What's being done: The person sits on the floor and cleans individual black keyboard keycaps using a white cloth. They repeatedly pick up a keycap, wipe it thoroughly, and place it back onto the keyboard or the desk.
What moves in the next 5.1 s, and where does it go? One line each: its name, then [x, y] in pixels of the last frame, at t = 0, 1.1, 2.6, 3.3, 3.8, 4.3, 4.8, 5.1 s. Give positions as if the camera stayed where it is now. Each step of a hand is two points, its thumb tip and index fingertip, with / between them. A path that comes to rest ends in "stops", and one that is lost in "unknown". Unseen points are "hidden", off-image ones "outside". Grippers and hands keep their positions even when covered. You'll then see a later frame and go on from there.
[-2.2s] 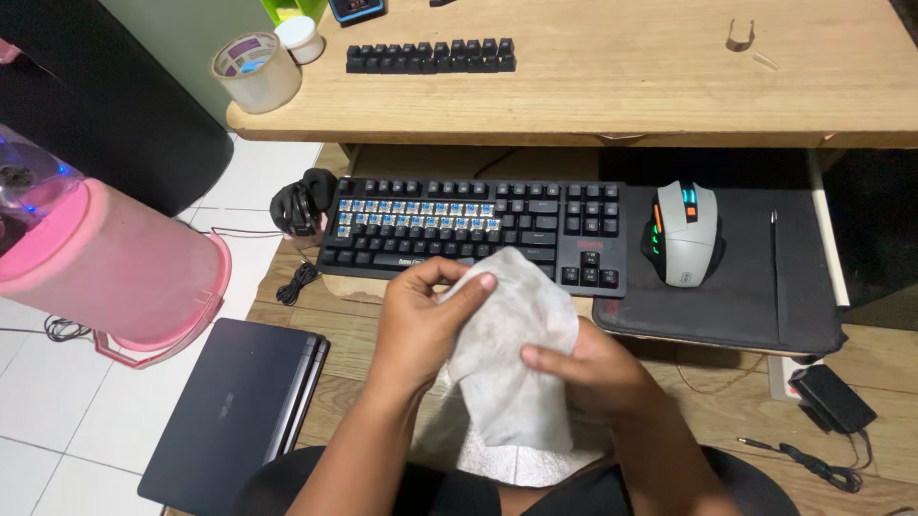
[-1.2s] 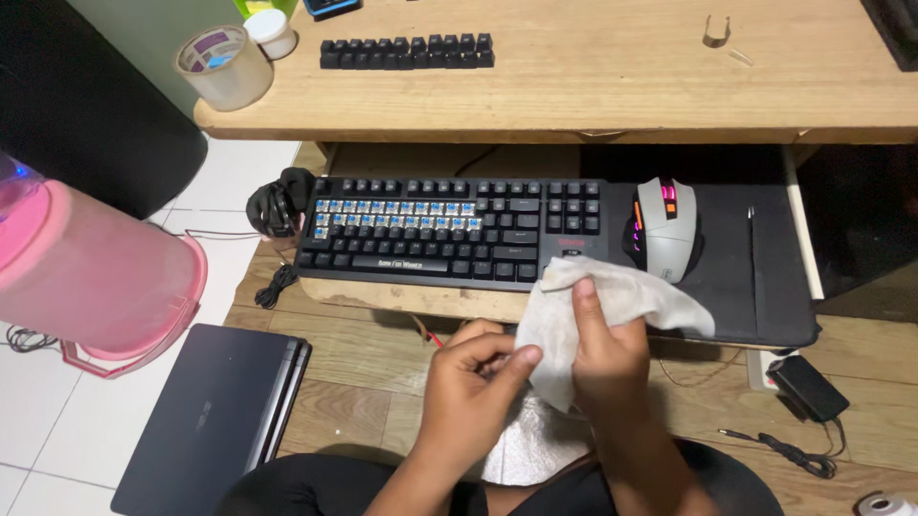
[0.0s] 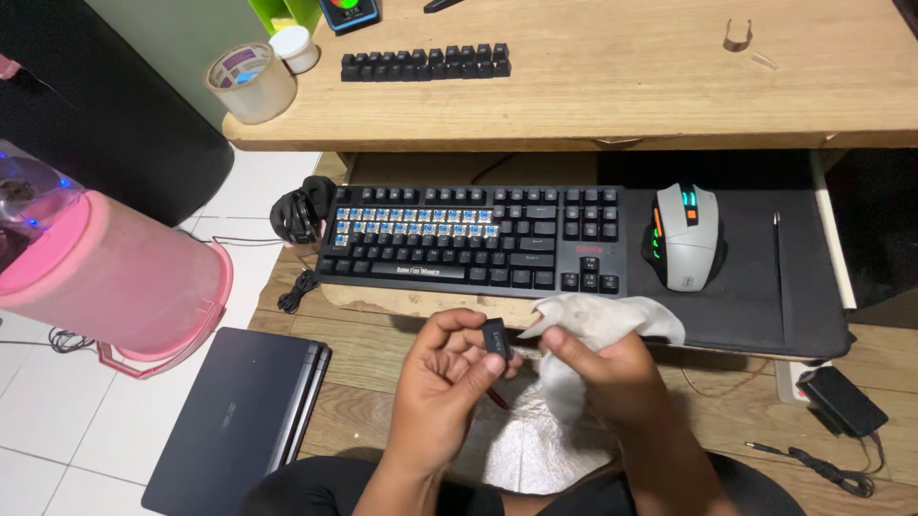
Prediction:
white cleaning cloth: [595, 330] [595, 345] [701, 330] [611, 353] [595, 348] [598, 345] [610, 353] [666, 331]
wide black keycap: [496, 338] [519, 346] [535, 360] [527, 349] [522, 349] [544, 357] [526, 339] [516, 333]
left hand: [498, 357]/[486, 318] [516, 368]/[520, 338] [530, 376]/[540, 339] [515, 361]/[503, 308] [520, 362]/[509, 309] [541, 374]/[532, 307] [521, 351]/[515, 318] [507, 343]/[501, 320]
right hand: [553, 336]/[537, 320] [539, 359]/[526, 349] [642, 323]/[626, 335] [582, 354]/[538, 328] [550, 350]/[528, 332] [571, 330]/[538, 341] [557, 344]/[541, 340] [633, 321]/[594, 315]

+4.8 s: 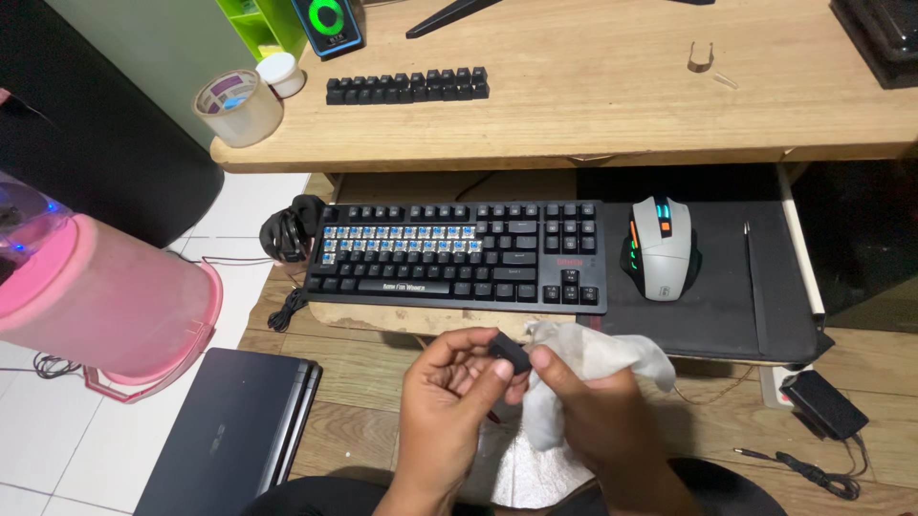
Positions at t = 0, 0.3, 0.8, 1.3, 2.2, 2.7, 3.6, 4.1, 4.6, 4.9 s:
white cleaning cloth: [591, 364] [644, 342] [582, 349] [586, 350] [613, 337] [586, 353] [606, 358] [588, 357] [553, 360] [598, 355]
wide black keycap: [509, 353] [501, 347] [513, 360] [521, 364] [506, 361] [518, 369] [521, 364] [507, 353] [474, 372] [339, 290]
left hand: [505, 364]/[499, 332] [492, 357]/[485, 335] [514, 376]/[513, 346] [521, 383]/[530, 351] [498, 365]/[510, 330] [519, 384]/[510, 320] [515, 381]/[502, 336] [484, 363]/[479, 323] [473, 388]/[462, 360] [326, 303]/[319, 284]
right hand: [540, 357]/[525, 353] [613, 332]/[576, 328] [539, 362]/[524, 358] [538, 343]/[529, 363] [568, 336]/[548, 330] [540, 347]/[533, 366] [540, 347]/[537, 363] [534, 338]/[522, 350] [498, 365]/[500, 353] [536, 346]/[537, 353]

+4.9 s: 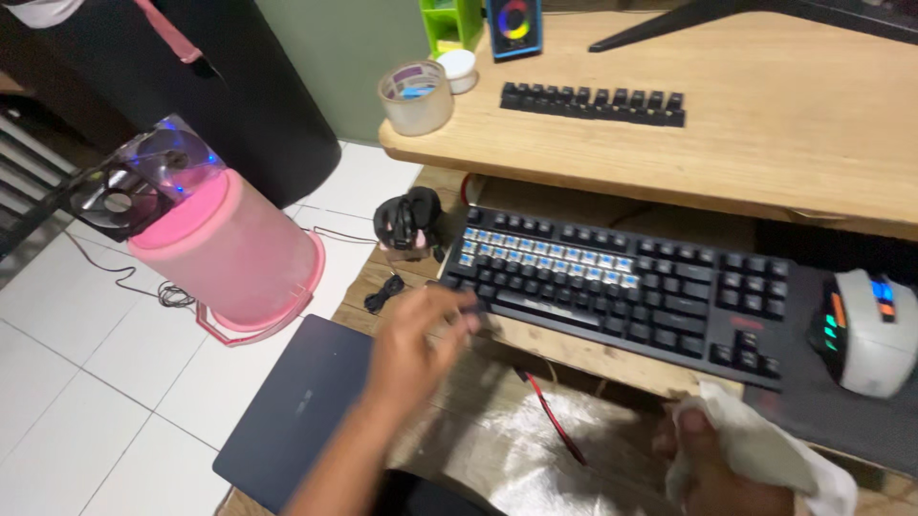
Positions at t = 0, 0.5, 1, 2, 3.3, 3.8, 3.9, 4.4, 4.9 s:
white cleaning cloth: [767, 447] [741, 445] [738, 443] [631, 434] [543, 386] [446, 305] [455, 303] [454, 312] [443, 343]
wide black keycap: [472, 308] [455, 258] [458, 259] stops
left hand: [474, 326]/[468, 304] [449, 264]/[449, 254] [463, 319]/[456, 255] [572, 435]/[566, 427] [451, 346]/[450, 342] [446, 261]/[435, 251] [460, 260]/[447, 259] [462, 265]/[439, 273] [433, 349]/[419, 359]
right hand: [685, 416]/[678, 422] [648, 440]/[660, 447] [654, 444]/[665, 447] [588, 437]/[591, 421] [565, 446]/[562, 410] [557, 453]/[554, 419] [557, 450]/[554, 417] [557, 447]/[555, 420] [551, 452]/[552, 416]

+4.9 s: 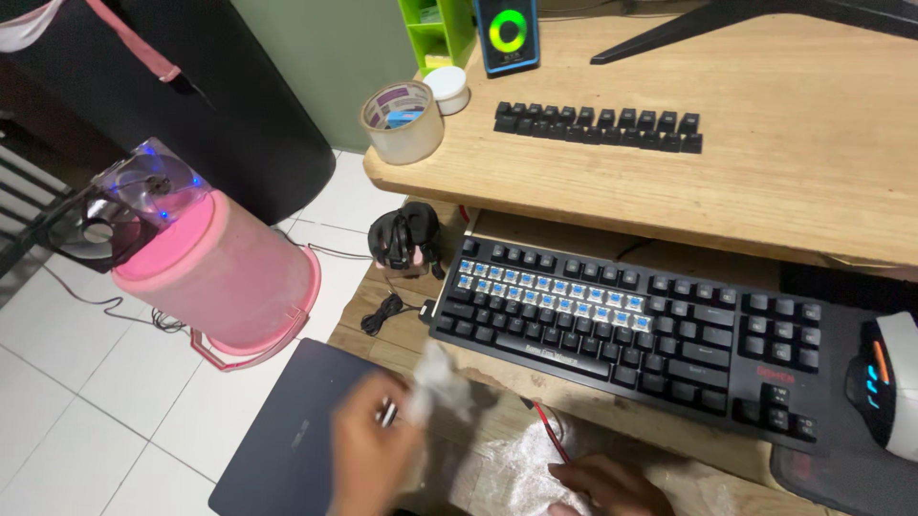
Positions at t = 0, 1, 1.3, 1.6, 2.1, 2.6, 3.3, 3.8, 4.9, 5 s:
white cleaning cloth: [435, 390] [755, 500] outside outside outside outside outside [727, 465] outside outside
small black keycap: [691, 143] [691, 143] [714, 224] [740, 321] outside outside [556, 408] [540, 426] outside outside
left hand: [424, 398]/[409, 408] [694, 196]/[702, 159] [722, 158]/[722, 143] [735, 169]/[742, 160] outside outside [587, 471]/[579, 433] [563, 492]/[556, 455] outside outside
right hand: [554, 502]/[555, 459] [776, 472]/[741, 445] outside/[912, 505] outside outside/[912, 438] outside/[866, 465] outside/[778, 441] [766, 494]/[739, 445] outside outside

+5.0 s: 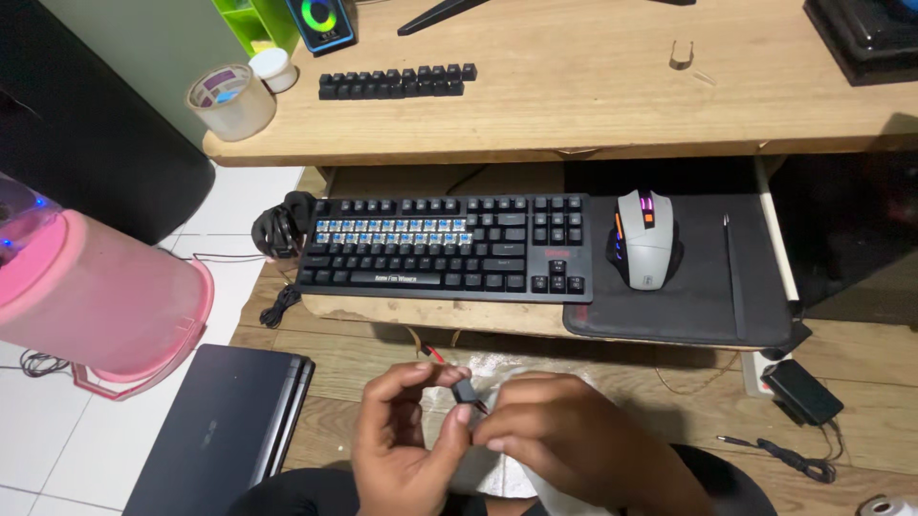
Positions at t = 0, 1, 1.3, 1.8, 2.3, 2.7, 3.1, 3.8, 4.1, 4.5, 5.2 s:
white cleaning cloth: [562, 502] [528, 453] [533, 442] [520, 426] [522, 400] [524, 394] [551, 364] [529, 436] [528, 437] [510, 434] [529, 390]
small black keycap: [463, 391] [497, 381] [497, 375] [483, 365] [496, 364] [492, 357] [490, 357] [502, 383] [500, 387] [484, 379] [515, 400]
left hand: [463, 411]/[430, 370] [497, 398]/[476, 369] [501, 393]/[482, 354] [480, 379]/[448, 325] [493, 380]/[471, 336] [487, 376]/[491, 357] [491, 375]/[486, 365] [502, 402]/[500, 390] [504, 405]/[500, 395] [490, 398]/[490, 389] [509, 414]/[508, 403]
right hand: [496, 450]/[491, 442] [521, 375]/[511, 377] [520, 360]/[517, 373] [539, 345]/[529, 349] [521, 366]/[509, 355] [518, 365]/[509, 349] [547, 383]/[533, 373] [519, 389]/[503, 368] [522, 394]/[505, 380] [509, 379]/[492, 369] [543, 343]/[531, 346]

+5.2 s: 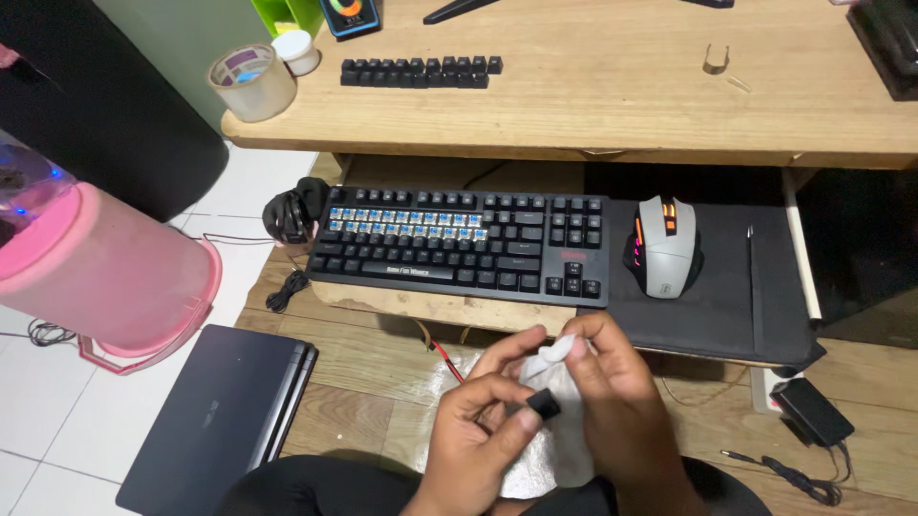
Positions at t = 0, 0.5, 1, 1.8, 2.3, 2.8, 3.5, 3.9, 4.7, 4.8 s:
white cleaning cloth: [556, 394] [545, 395] [553, 398] [537, 452] [555, 423] [545, 440] [534, 425] [538, 434] [534, 432] [547, 417]
small black keycap: [544, 404] [537, 404] [515, 382] [508, 388] [500, 379] [512, 389] [501, 375] [508, 373] [521, 377] [507, 369]
left hand: [534, 417]/[534, 406] [528, 424]/[523, 407] [506, 394]/[508, 382] [506, 400]/[517, 392] [489, 386]/[503, 383] [509, 408]/[506, 387] [498, 389]/[497, 351] [504, 395]/[504, 366] [514, 390]/[514, 361] [502, 381]/[504, 349]
right hand: [573, 347]/[561, 349] [543, 371]/[531, 365] [580, 355]/[567, 351] [529, 396]/[534, 398] [606, 376]/[596, 368] [535, 386]/[524, 383] [527, 390]/[521, 374] [523, 386]/[528, 388] [538, 345]/[534, 362] [572, 340]/[562, 344]

